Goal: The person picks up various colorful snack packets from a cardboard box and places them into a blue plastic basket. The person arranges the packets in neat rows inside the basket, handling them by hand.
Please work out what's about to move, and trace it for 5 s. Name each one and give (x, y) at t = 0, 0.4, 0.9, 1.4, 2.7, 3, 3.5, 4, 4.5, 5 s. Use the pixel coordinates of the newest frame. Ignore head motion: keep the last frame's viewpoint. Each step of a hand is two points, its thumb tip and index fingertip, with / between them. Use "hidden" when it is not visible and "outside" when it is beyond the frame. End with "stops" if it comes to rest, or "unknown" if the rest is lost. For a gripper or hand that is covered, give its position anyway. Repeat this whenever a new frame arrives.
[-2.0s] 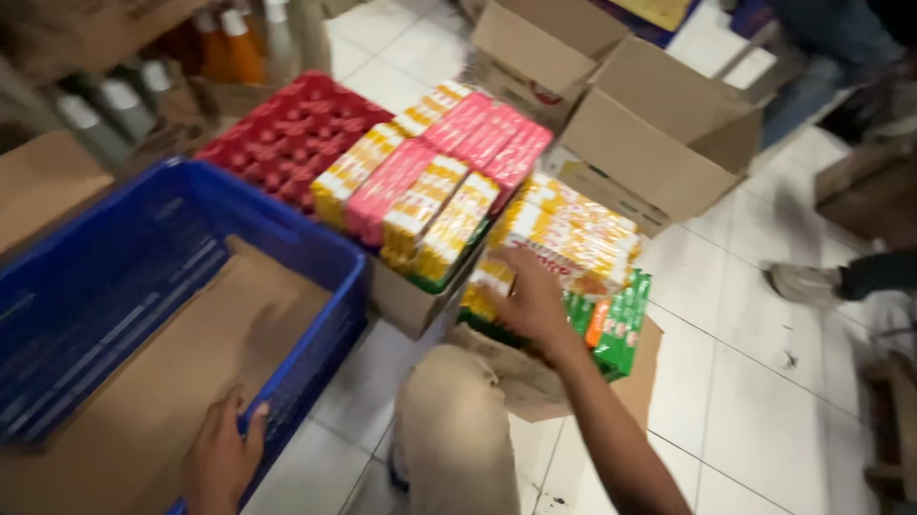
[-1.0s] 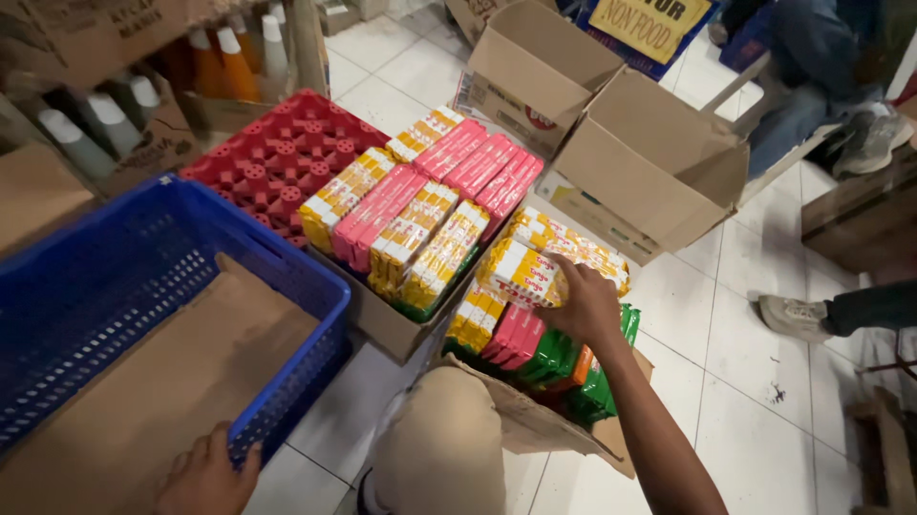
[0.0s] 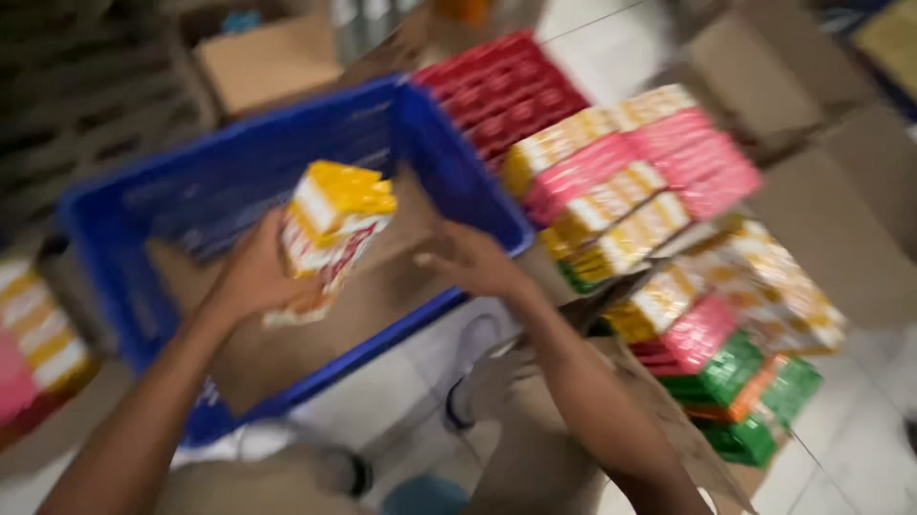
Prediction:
yellow and white wafer packet bundle: (330, 237) (300, 296) (303, 339) (306, 337) hidden (312, 343) stops
yellow and white wafer packet bundle: (774, 283) (774, 283) (774, 283) (774, 283) (774, 283) (774, 283) (753, 269) (753, 272) (648, 221) (347, 213)
left hand: (326, 281)/(295, 215) (306, 332)/(301, 290) (308, 371)/(315, 332) (310, 363)/(315, 330) (417, 286)/(420, 270) (457, 321)/(477, 280) (452, 307)/(474, 267) (454, 318)/(476, 268) (498, 310)/(490, 279) (342, 245)/(320, 206)
right hand: (429, 264)/(435, 221) (416, 324)/(404, 294) (404, 319)/(398, 297) (412, 316)/(401, 294) (435, 281)/(427, 252) (541, 256)/(545, 221) (776, 298)/(820, 255) (767, 307)/(815, 264) (674, 245)/(679, 191) (387, 238)/(406, 198)

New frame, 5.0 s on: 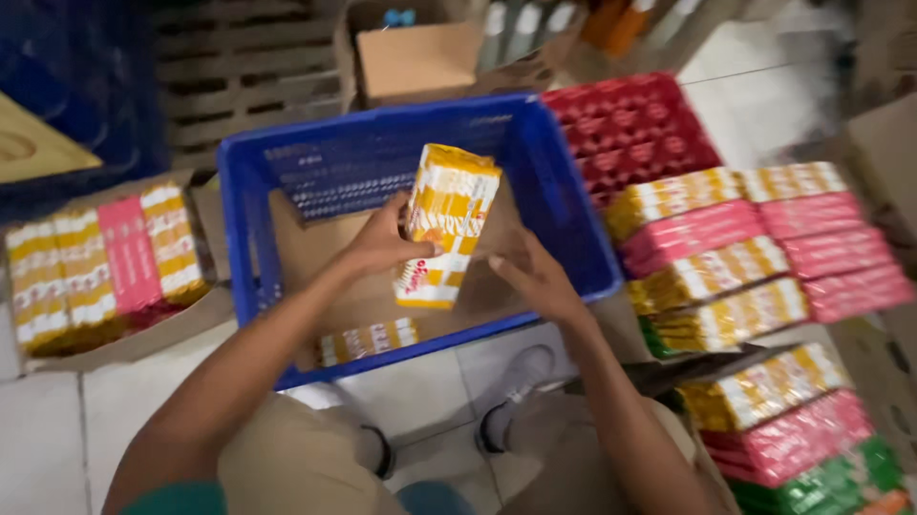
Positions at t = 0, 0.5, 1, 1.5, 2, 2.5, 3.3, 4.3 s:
yellow and white wafer packet bundle: (447, 225) (371, 278) (371, 305) (370, 302) stops
yellow and white wafer packet bundle: (762, 386) (762, 386) (762, 386) (762, 386) (762, 386) (766, 380) (741, 379) (437, 199)
left hand: (436, 255)/(424, 211) (371, 299)/(375, 269) (368, 324)/(374, 294) (379, 324)/(385, 291) (464, 307)/(484, 287) (522, 348)/(544, 295) (523, 355)/(540, 302) (429, 217)/(421, 191)
right hand: (481, 260)/(507, 224) (443, 323)/(454, 315) (444, 321)/(447, 311) (442, 317)/(447, 310) (482, 318)/(485, 288) (716, 376)/(757, 350) (755, 353)/(781, 344) (471, 247)/(487, 205)

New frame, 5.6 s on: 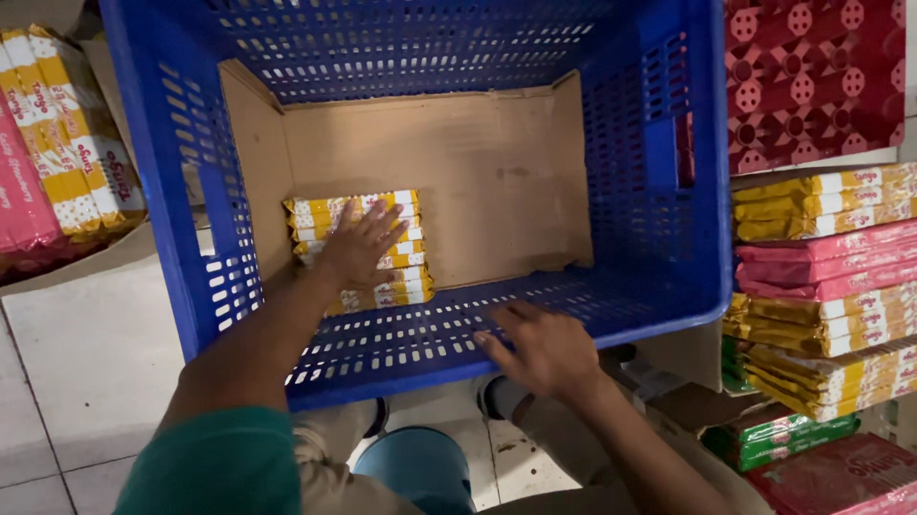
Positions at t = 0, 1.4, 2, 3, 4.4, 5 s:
pink wafer packet bundle: (838, 479) (838, 479) (837, 467) outside (345, 168) (339, 169)
left hand: (400, 271)/(406, 223) (560, 385)/(610, 328) (561, 389)/(610, 334) (567, 392)/(606, 334) (347, 191)/(358, 148) (374, 185)/(359, 141)
right hand: (482, 337)/(489, 322) (896, 504)/(909, 478) (864, 476)/outside outside (465, 310)/(483, 292) (464, 306)/(482, 290)

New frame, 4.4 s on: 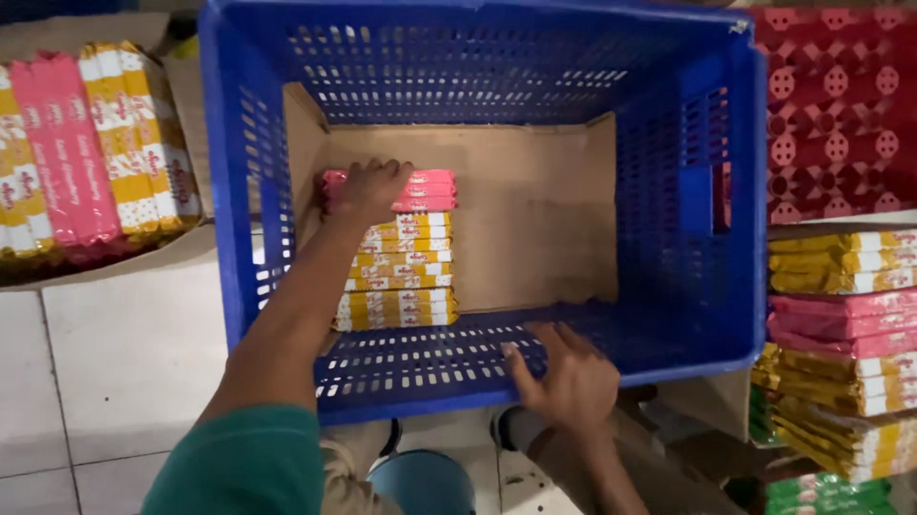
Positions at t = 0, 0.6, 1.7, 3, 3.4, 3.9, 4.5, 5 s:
green Tango wafer packet bundle: outside outside outside outside outside (745, 343) (411, 131) (390, 156)
left hand: (391, 213)/(406, 173) (418, 210)/(407, 167) (539, 330)/(536, 315) (547, 410)/(580, 348) (541, 405)/(561, 351) (732, 373)/(683, 330) (408, 160)/(426, 112) (380, 174)/(396, 134)
right hand: (510, 346)/(526, 329) (510, 342)/(528, 327) (627, 413)/(634, 396) outside outside (807, 423)/(865, 318) (475, 376)/(483, 341) (483, 369)/(495, 343)

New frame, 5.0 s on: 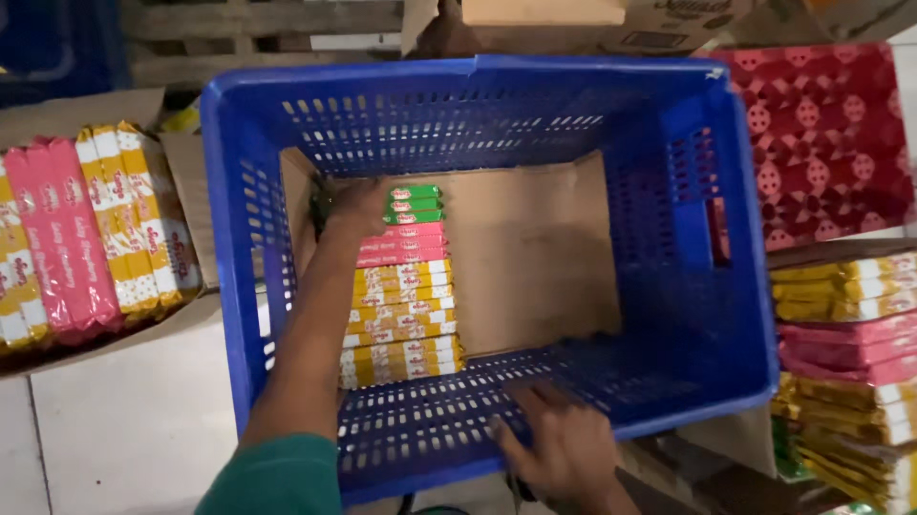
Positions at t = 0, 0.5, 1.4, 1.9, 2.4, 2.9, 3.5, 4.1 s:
orange wafer packet: outside outside outside outside outside outside (728, 370) (402, 176)
left hand: (376, 226)/(390, 186) (410, 218)/(400, 179) (631, 403)/(617, 383) (651, 485)/(693, 431) (651, 482)/(677, 427) (646, 487)/(664, 446) (705, 382)/(687, 305) (394, 183)/(409, 171)
right hand: (497, 421)/(506, 391) (497, 414)/(510, 394) (638, 454)/(632, 426) outside outside outside (802, 490)/(839, 424) (488, 452)/(499, 434)

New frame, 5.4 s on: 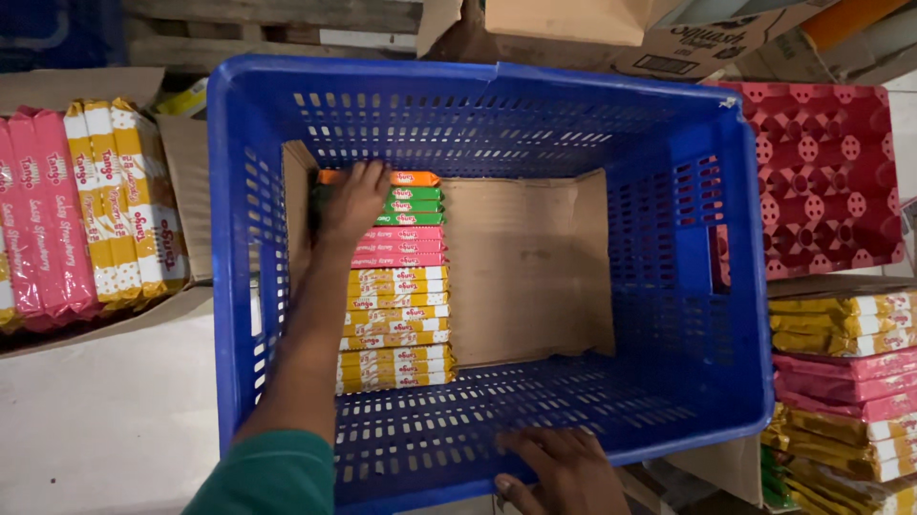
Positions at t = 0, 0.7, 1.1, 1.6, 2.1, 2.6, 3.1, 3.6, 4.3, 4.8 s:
green Tango wafer packet bundle: outside outside outside outside outside outside outside outside (538, 244) (501, 207)
left hand: (374, 194)/(386, 167) (401, 218)/(386, 175) (422, 333)/(421, 283) (622, 504)/(687, 479) (621, 482)/(691, 458) (618, 487)/(695, 469) (683, 492)/(686, 443) outside/(797, 462) (541, 268)/(538, 215) (501, 213)/(517, 189)
right hand: (501, 480)/(501, 441) (492, 489)/(497, 448) outside/(518, 462) outside outside outside outside outside (515, 483)/(521, 435) (526, 497)/(532, 430)

